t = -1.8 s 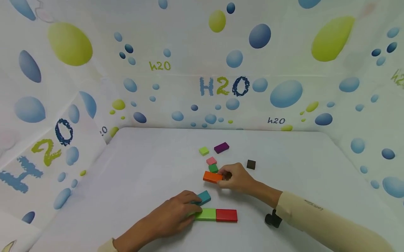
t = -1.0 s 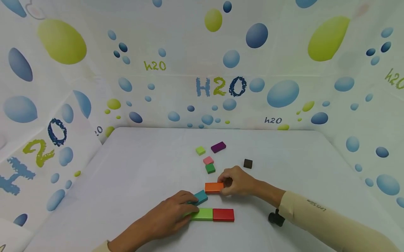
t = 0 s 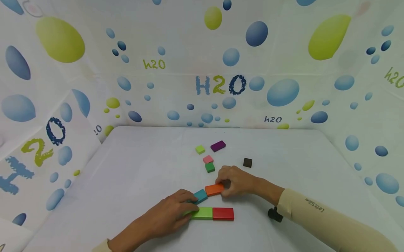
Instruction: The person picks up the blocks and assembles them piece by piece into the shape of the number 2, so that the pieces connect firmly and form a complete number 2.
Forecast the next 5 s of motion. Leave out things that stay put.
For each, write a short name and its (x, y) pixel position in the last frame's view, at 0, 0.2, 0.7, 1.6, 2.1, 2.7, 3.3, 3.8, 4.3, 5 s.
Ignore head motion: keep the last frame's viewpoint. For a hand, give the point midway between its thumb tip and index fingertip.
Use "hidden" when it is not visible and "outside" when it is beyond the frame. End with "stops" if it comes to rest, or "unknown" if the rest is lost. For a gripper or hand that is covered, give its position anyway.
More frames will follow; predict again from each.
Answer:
right hand: (213, 189) (212, 189) (211, 189) (210, 190) (217, 184) (227, 176) (232, 169) (237, 165) (239, 162) (241, 163)

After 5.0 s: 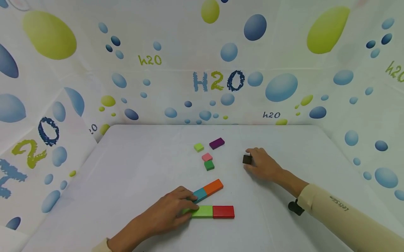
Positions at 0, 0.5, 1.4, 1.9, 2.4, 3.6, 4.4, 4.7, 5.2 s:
dark brown square block: (247, 159) (248, 159) (247, 158) (247, 158) (247, 160) (242, 164) (237, 168) (236, 169) (232, 173)
right hand: (240, 159) (241, 159) (242, 159) (242, 159) (242, 160) (237, 164) (232, 169) (230, 171) (226, 174)

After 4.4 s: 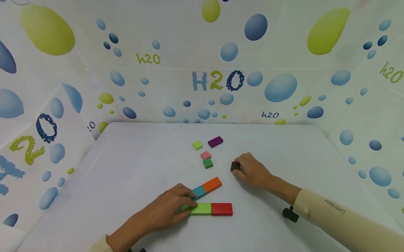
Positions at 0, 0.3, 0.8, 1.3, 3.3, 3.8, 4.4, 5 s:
dark brown square block: (235, 167) (234, 168) (230, 171) (227, 174) (223, 175) stops
right hand: (230, 167) (228, 169) (224, 172) (221, 176) (218, 177) (218, 177) (218, 177) (214, 176)

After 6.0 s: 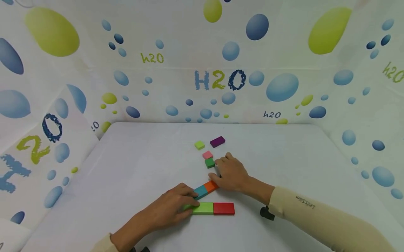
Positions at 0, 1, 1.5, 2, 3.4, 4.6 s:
dark green square block: (210, 163) (210, 162) (209, 162) (209, 162) (222, 161) (226, 165)
right hand: (208, 171) (207, 165) (206, 165) (208, 164) (219, 162) (222, 166)

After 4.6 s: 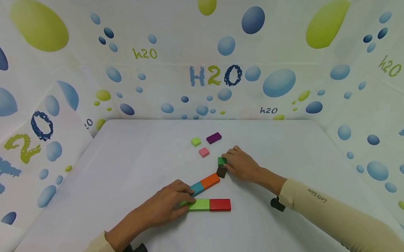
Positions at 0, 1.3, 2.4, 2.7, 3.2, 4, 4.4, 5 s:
right hand: (218, 162) (221, 163) (216, 156) (213, 154) (206, 154) (199, 153) (200, 154) (201, 157)

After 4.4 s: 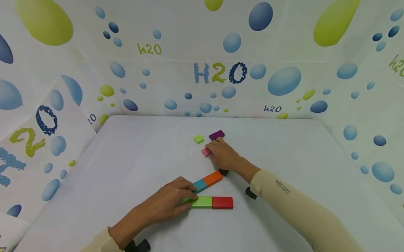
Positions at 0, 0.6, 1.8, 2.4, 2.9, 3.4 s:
pink square block: (206, 152) (207, 153) (210, 152) (216, 151) (218, 152) (222, 150)
right hand: (202, 152) (204, 154) (205, 152) (211, 151) (213, 152) (218, 150)

